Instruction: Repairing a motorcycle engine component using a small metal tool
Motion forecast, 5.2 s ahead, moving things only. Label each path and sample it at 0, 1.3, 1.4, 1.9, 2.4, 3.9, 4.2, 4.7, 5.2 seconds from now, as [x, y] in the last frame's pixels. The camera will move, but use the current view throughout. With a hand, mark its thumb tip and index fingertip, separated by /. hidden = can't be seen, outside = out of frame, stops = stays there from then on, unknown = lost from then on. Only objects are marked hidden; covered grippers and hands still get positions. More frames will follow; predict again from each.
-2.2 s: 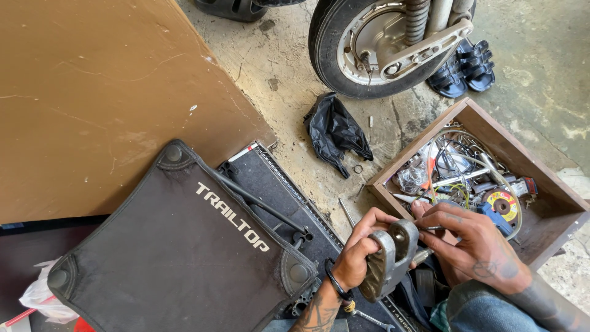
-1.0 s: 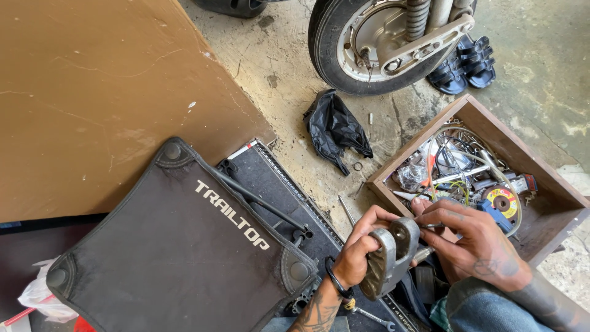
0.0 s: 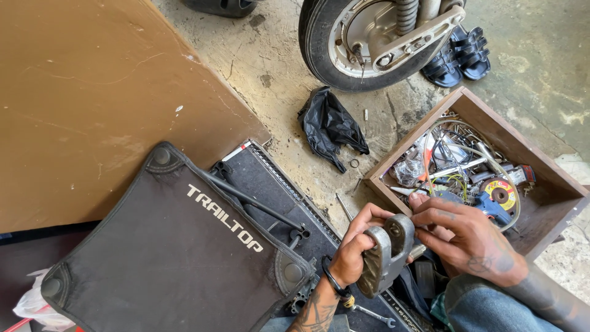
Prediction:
grey metal crankshaft: [385, 255] [384, 250] [381, 249] [386, 250] [382, 246] [394, 238] [396, 243] [397, 246] [406, 255]
small thin metal tool: [425, 227] [459, 219] [442, 227] [451, 248] [458, 263] [436, 225] [428, 224] [439, 224] [447, 227]
left hand: [378, 239]/[394, 221] [371, 236]/[387, 216] [370, 234]/[384, 215] [375, 237]/[391, 215] [367, 229]/[385, 209] [380, 222]/[391, 205] [386, 224]/[398, 210] [384, 227]/[400, 211] [392, 234]/[412, 222]
right hand: [416, 236]/[413, 226] [453, 231]/[480, 235] [437, 230]/[458, 233] [406, 190]/[405, 201] [420, 192]/[428, 190] [438, 232]/[426, 220] [428, 234]/[422, 223] [436, 235]/[431, 225] [436, 233]/[433, 225]

